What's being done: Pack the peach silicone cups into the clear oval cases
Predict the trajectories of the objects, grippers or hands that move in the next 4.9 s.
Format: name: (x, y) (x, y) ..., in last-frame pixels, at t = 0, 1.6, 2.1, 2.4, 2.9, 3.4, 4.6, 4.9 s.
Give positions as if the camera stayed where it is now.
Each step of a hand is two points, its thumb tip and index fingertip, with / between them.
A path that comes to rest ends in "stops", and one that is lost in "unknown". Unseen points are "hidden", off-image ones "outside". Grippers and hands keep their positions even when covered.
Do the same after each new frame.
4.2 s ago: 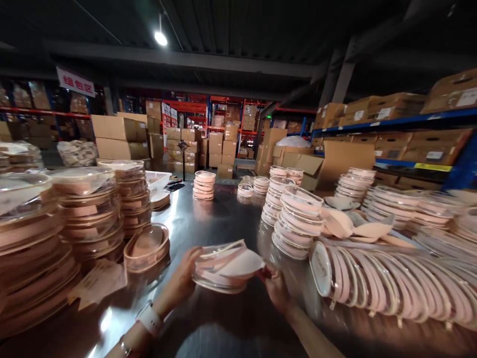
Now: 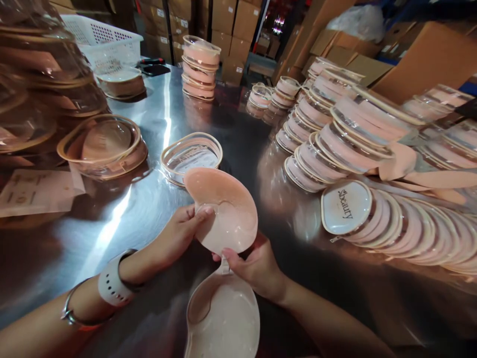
peach silicone cup pair: (223, 261) (229, 252) (231, 253) (231, 253) (225, 273) (200, 250) (240, 212) (238, 211)
clear oval case: (191, 158) (191, 158) (191, 158) (191, 158) (191, 158) (191, 158) (189, 166) (174, 170)
yellow and white Beauty packet: (39, 190) hidden hidden hidden (214, 229) (182, 204) hidden hidden
right hand: (220, 250)/(219, 234) (230, 231)/(228, 230) (232, 233)/(232, 228) (232, 232)/(232, 225) (218, 250)/(217, 249) (223, 261)/(216, 259) (257, 225)/(255, 205) (266, 218)/(251, 208)

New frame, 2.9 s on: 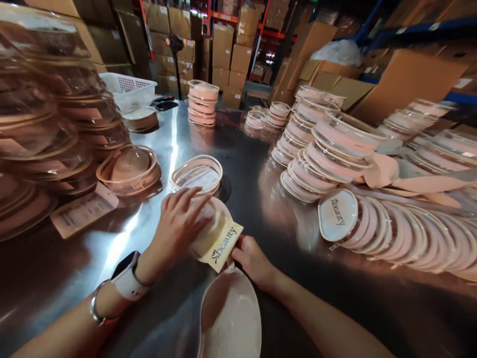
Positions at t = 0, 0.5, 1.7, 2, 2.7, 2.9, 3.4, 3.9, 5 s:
peach silicone cup pair: (226, 273) (204, 257) (236, 218) (234, 218) (238, 223) (265, 259) outside hidden hidden
clear oval case: (196, 177) (196, 177) (193, 182) (181, 186) (178, 190) (178, 190) (178, 190) (178, 190) (222, 195)
yellow and white Beauty packet: (216, 239) (187, 217) hidden hidden hidden (214, 201) hidden hidden (45, 223)
left hand: (208, 217)/(213, 204) (183, 195)/(175, 198) (184, 192)/(187, 189) (194, 201)/(196, 208) (212, 221)/(211, 217) (199, 211)/(200, 206) unknown
right hand: (219, 253)/(218, 252) (225, 268)/(219, 266) (251, 229)/(248, 212) (256, 221)/(246, 215) (289, 211)/(271, 196) (293, 236)/(277, 221) outside (288, 180)/(284, 164) (247, 209)/(241, 195)

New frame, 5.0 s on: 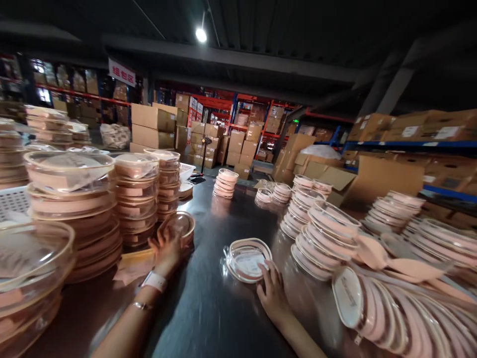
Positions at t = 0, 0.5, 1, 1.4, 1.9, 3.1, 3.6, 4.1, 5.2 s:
clear oval case: (248, 260) (238, 250) (236, 239) (173, 240) stops
clear oval case: (177, 230) (192, 231) (197, 232) (220, 222) (242, 258) (246, 258) (248, 271) (233, 274) (207, 246)
peach silicone cup pair: (178, 229) (192, 232) (197, 231) (222, 224) (243, 260) (248, 257) (249, 280) (235, 276) (244, 276)
left hand: (185, 241)/(184, 229) (173, 229)/(176, 228) (196, 237)/(197, 236) (202, 238)/(205, 241) (234, 266)/(237, 254) (238, 273)/(229, 247) (217, 267)/(236, 258) (224, 249)/(226, 249) (239, 284)/(232, 257)
right hand: (263, 281)/(257, 265) (245, 279)/(238, 260) (248, 252)/(244, 239) (221, 259)/(222, 239) (255, 271)/(254, 268) (239, 281)/(240, 294) (251, 280)/(251, 296) (254, 272)/(252, 281) (261, 266)/(253, 268)

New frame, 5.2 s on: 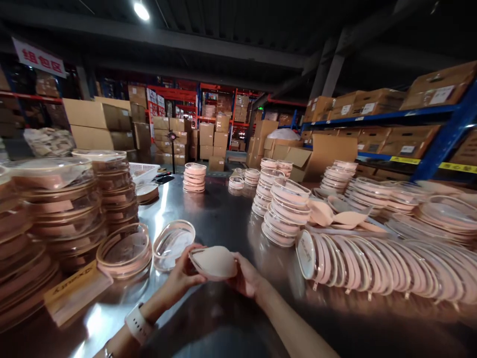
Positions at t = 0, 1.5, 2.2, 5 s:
peach silicone cup pair: (214, 263) (238, 262) (234, 272) (236, 267)
white printed packet: hidden (210, 305) (221, 347) (217, 347)
left hand: (205, 273)/(199, 248) (209, 289)/(211, 272) (221, 315)/(213, 330) (216, 313)/(209, 327)
right hand: (230, 249)/(224, 252) (247, 240)/(242, 259) (240, 248)/(240, 246) (248, 247)/(240, 245)

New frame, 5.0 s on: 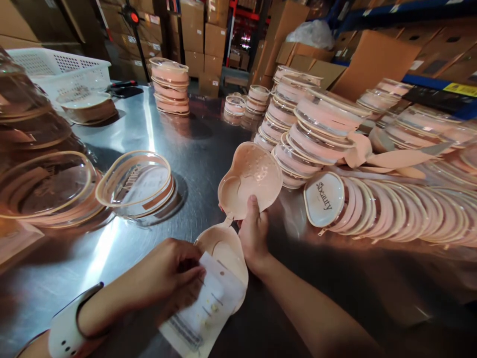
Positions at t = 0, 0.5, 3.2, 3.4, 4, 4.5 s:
clear oval case: (136, 185) (136, 185) (133, 181) (152, 194) (156, 214) (183, 244)
peach silicone cup pair: (233, 217) (231, 223) (217, 213) (217, 216) (192, 219) (186, 230)
left hand: (203, 268)/(193, 282) (202, 269)/(193, 282) (169, 200)/(164, 184) (175, 211)/(172, 200) (181, 222)/(186, 196) (178, 256)/(184, 196)
right hand: (253, 193)/(239, 189) (247, 193)/(236, 192) (241, 199)/(207, 197) (250, 200)/(206, 203) (219, 216)/(195, 209) (221, 213)/(219, 222)

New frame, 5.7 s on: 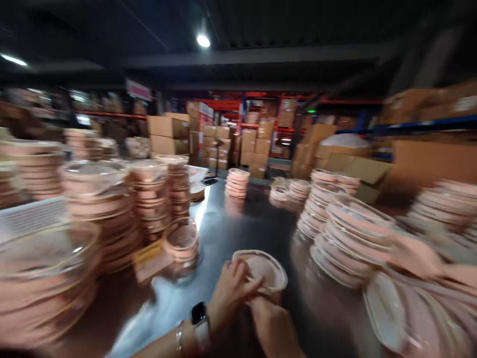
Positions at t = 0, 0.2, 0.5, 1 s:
clear oval case: (260, 272) (246, 262) (30, 223) (27, 237)
peach silicone cup pair: (260, 273) (246, 263) (30, 223) (28, 242)
left hand: (247, 283)/(262, 276) (229, 266)/(245, 253) (55, 253)/(76, 216) (67, 289)/outside

